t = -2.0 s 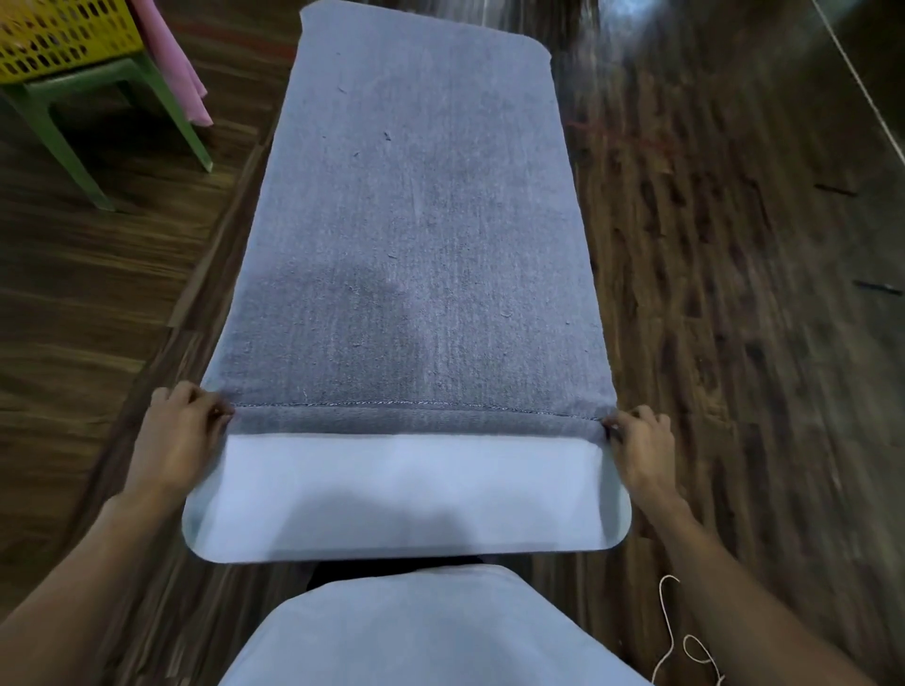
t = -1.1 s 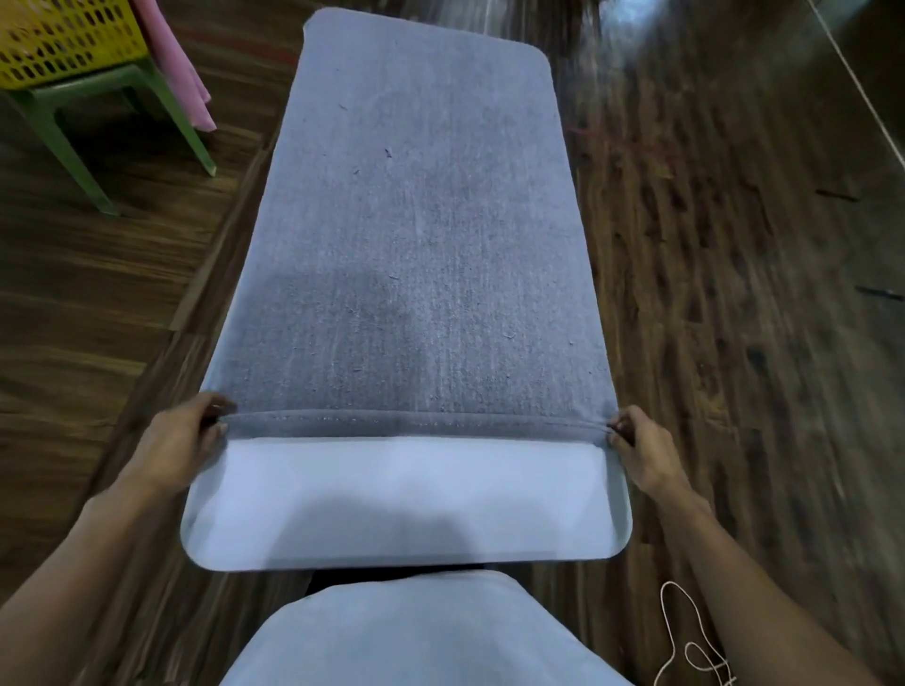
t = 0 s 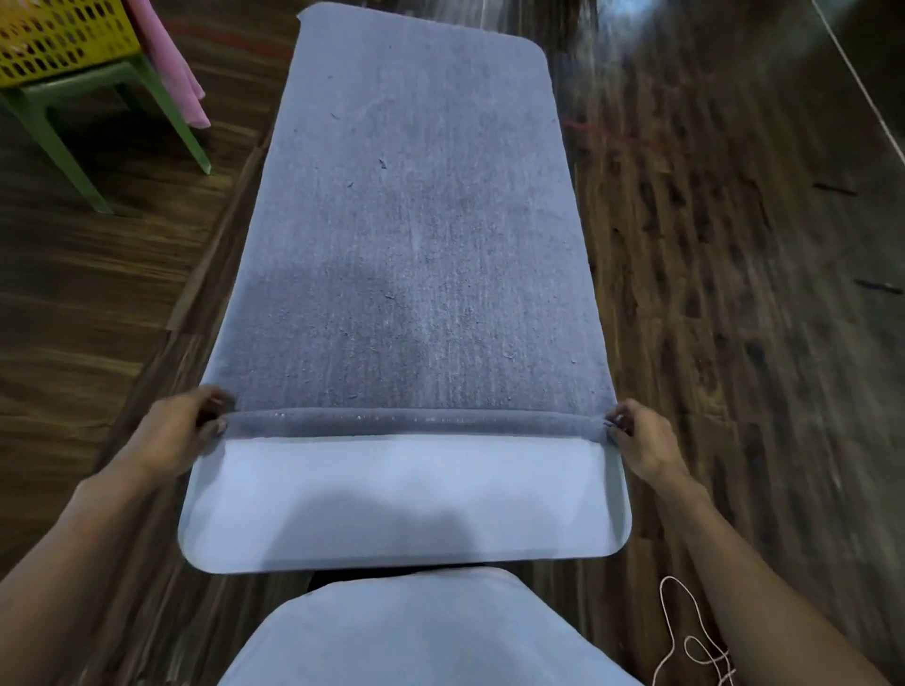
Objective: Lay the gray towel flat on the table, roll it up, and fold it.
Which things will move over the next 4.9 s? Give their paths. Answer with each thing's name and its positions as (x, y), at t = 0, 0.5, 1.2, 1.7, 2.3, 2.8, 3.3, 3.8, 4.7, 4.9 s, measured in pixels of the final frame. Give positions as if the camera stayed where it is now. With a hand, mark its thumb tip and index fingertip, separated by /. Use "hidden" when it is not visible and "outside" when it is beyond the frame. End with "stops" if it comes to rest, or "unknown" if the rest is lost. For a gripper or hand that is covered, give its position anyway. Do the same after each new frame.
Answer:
left hand: (217, 425)/(228, 407) (246, 421)/(245, 401) (220, 411)/(236, 395) (240, 406)/(249, 392) (217, 409)/(231, 386) (244, 413)/(246, 386) (212, 425)/(234, 403) (235, 436)/(239, 409) (240, 432)/(238, 401) (242, 412)/(246, 388)
right hand: (613, 430)/(606, 423) (601, 436)/(598, 413) (621, 425)/(612, 413) (602, 427)/(595, 405) (612, 418)/(610, 412) (601, 421)/(596, 403) (619, 435)/(596, 421) (600, 442)/(597, 415) (594, 440)/(595, 412) (598, 418)/(591, 395)

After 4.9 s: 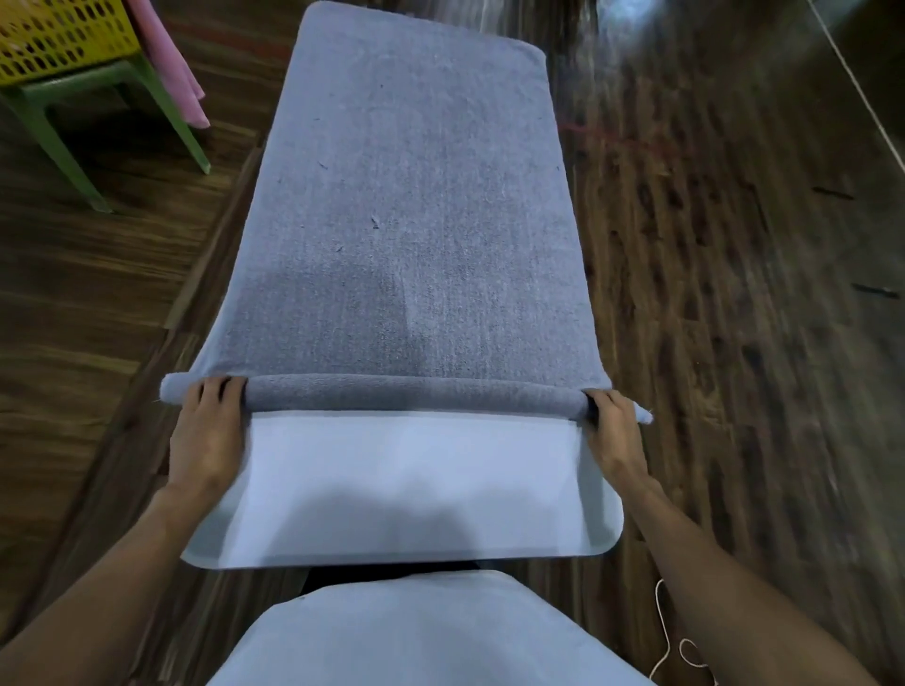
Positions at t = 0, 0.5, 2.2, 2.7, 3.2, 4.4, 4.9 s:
gray towel: (413, 229) (412, 235) (415, 240) (413, 252) (411, 247) (412, 252) (411, 263)
left hand: (233, 409)/(238, 386) (211, 400)/(214, 372) (245, 402)/(248, 375) (229, 393)/(241, 377) (250, 404)/(257, 376) (240, 409)/(255, 382) (241, 397)/(244, 378)
right hand: (591, 418)/(585, 396) (608, 415)/(592, 405) (592, 413)/(581, 396) (607, 397)/(597, 392) (589, 409)/(585, 385) (580, 411)/(570, 401) (589, 402)/(583, 395)

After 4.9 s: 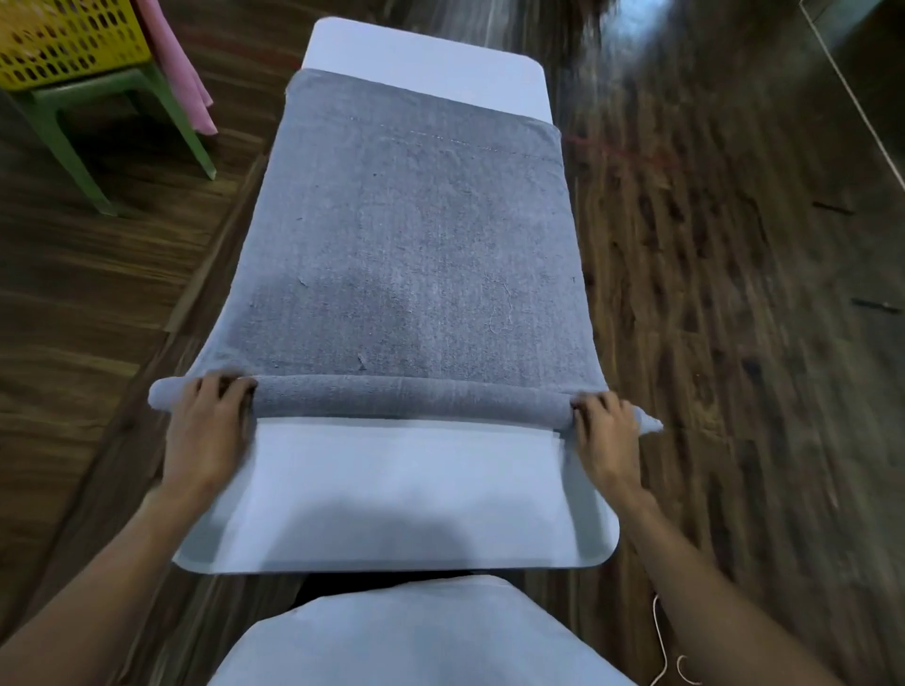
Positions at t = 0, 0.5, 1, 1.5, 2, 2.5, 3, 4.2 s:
gray towel: (410, 272) (412, 265) (413, 274) (413, 270) (411, 281) (412, 283) (413, 293) (413, 301)
left hand: (238, 401)/(242, 383) (248, 406)/(255, 386) (242, 394)/(248, 380) (252, 393)/(263, 375) (250, 390)/(256, 372) (253, 397)/(268, 376) (261, 388)/(266, 376) (251, 428)/(260, 379)
right hand: (585, 413)/(579, 406) (585, 422)/(578, 401) (584, 410)/(577, 402) (578, 415)/(573, 394) (580, 403)/(579, 398) (572, 410)/(571, 399) (579, 406)/(578, 401) (554, 431)/(570, 394)

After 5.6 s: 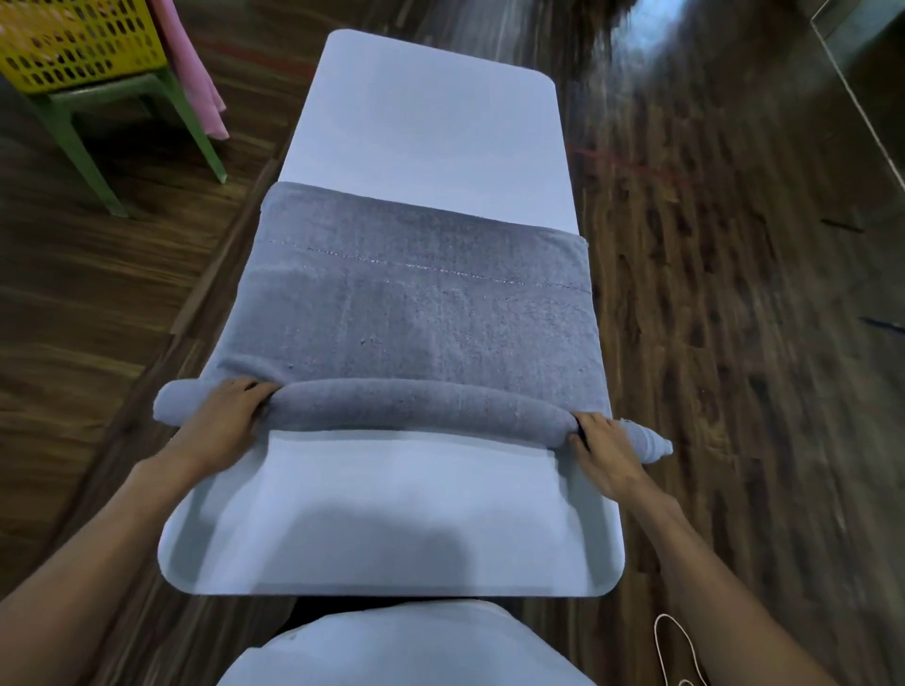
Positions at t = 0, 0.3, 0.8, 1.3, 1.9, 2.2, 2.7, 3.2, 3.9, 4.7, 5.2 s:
gray towel: (417, 330) (419, 327) (421, 323) (420, 340) (418, 338) (413, 369) (416, 351) (413, 377) (416, 362) (417, 376) (418, 414)
left hand: (254, 409)/(271, 392) (269, 378)/(281, 368) (282, 388)/(294, 362) (281, 389)/(285, 374) (281, 402)/(289, 371) (270, 419)/(286, 399) (283, 410)/(280, 371) (269, 409)/(287, 389) (274, 403)/(289, 370) (279, 412)/(277, 364) (266, 416)/(287, 402)
right hand: (576, 431)/(569, 417) (582, 410)/(576, 399) (559, 419)/(565, 399) (574, 409)/(577, 401) (561, 422)/(561, 400) (566, 444)/(564, 420) (549, 434)/(566, 400) (562, 428)/(559, 414) (558, 418)/(560, 395) (551, 426)/(567, 394) (566, 436)/(560, 418)

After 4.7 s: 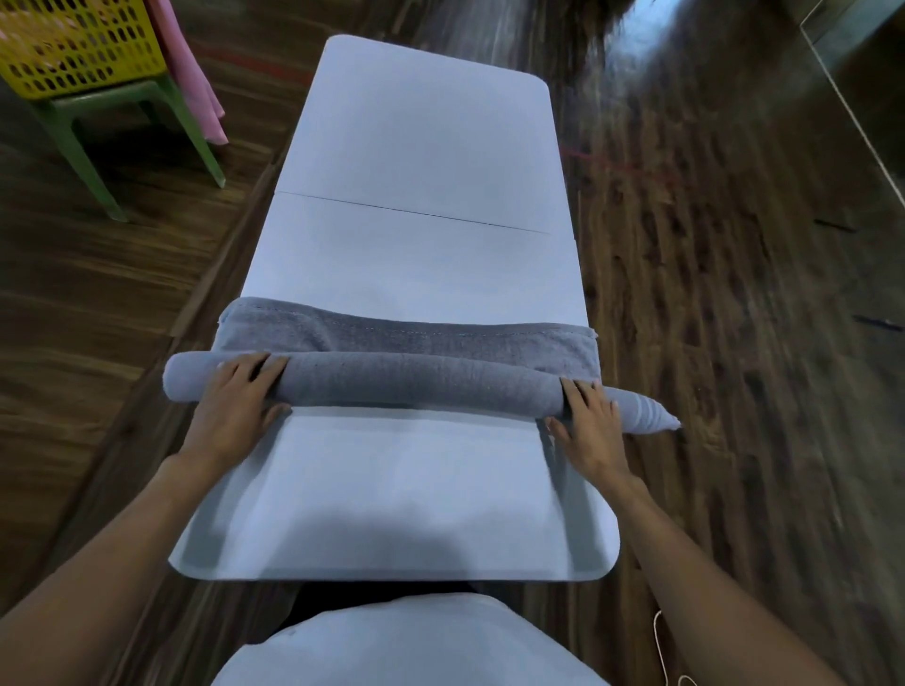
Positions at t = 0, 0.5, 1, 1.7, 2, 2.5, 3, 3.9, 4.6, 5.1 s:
gray towel: (416, 371) (417, 408) (421, 387) (421, 393) (423, 377) (443, 388) (446, 394) (106, 362) outside outside
left hand: (281, 406)/(279, 359) (268, 410)/(289, 396) (285, 412)/(285, 361) (276, 405)/(276, 364) (290, 385)/(282, 351) (449, 417)/(419, 426) (442, 407)/(418, 430) (5, 425)/(8, 406) outside outside
right hand: (548, 419)/(563, 387) (563, 428)/(556, 411) (547, 419)/(559, 383) (562, 425)/(573, 390) (557, 403)/(572, 381) (467, 414)/(484, 381) (413, 447)/(489, 388) (30, 399)/(131, 345) outside outside

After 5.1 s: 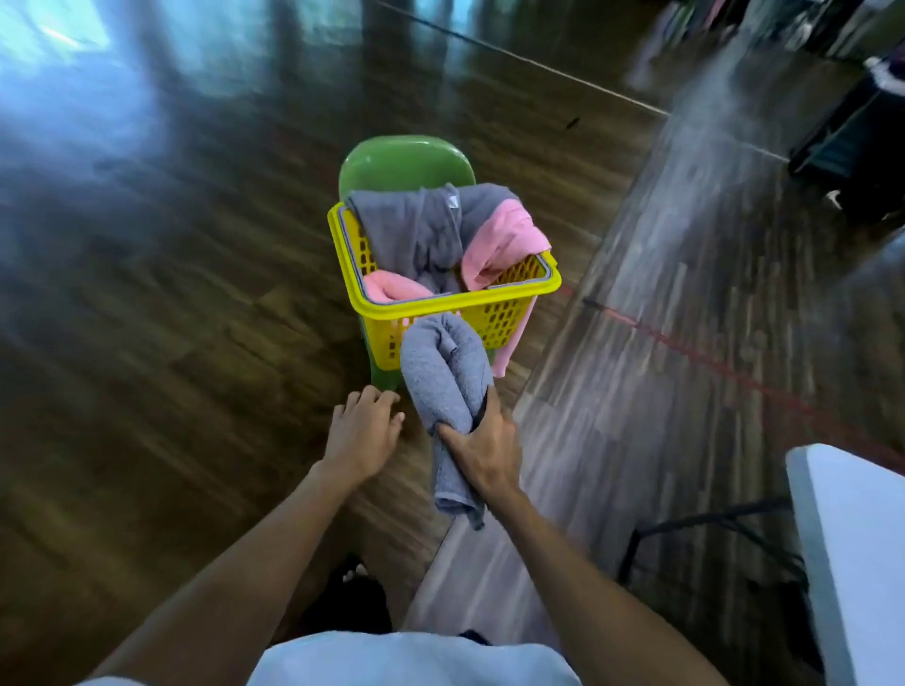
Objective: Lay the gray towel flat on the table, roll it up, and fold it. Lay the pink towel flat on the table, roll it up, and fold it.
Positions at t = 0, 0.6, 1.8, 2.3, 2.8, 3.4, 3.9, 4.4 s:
gray towel: (448, 396) (414, 268) (408, 270) (415, 265) stops
pink towel: (506, 248) (506, 248) (506, 248) (505, 256) (513, 252) (601, 198) (701, 232) (711, 276)
left hand: (400, 410)/(394, 395) (383, 259)/(377, 254) (454, 247)/(450, 241) (505, 233)/(497, 227) (513, 200)/(510, 205) (650, 96)/(646, 101) (796, 115)/(781, 129) (803, 168)/(794, 178)
right hand: (435, 425)/(482, 389) (418, 267)/(432, 237) (487, 241)/(488, 230) (528, 219)/(519, 211) (535, 199)/(535, 204) (670, 114)/(669, 121) (835, 125)/(825, 139) (819, 188)/(812, 195)

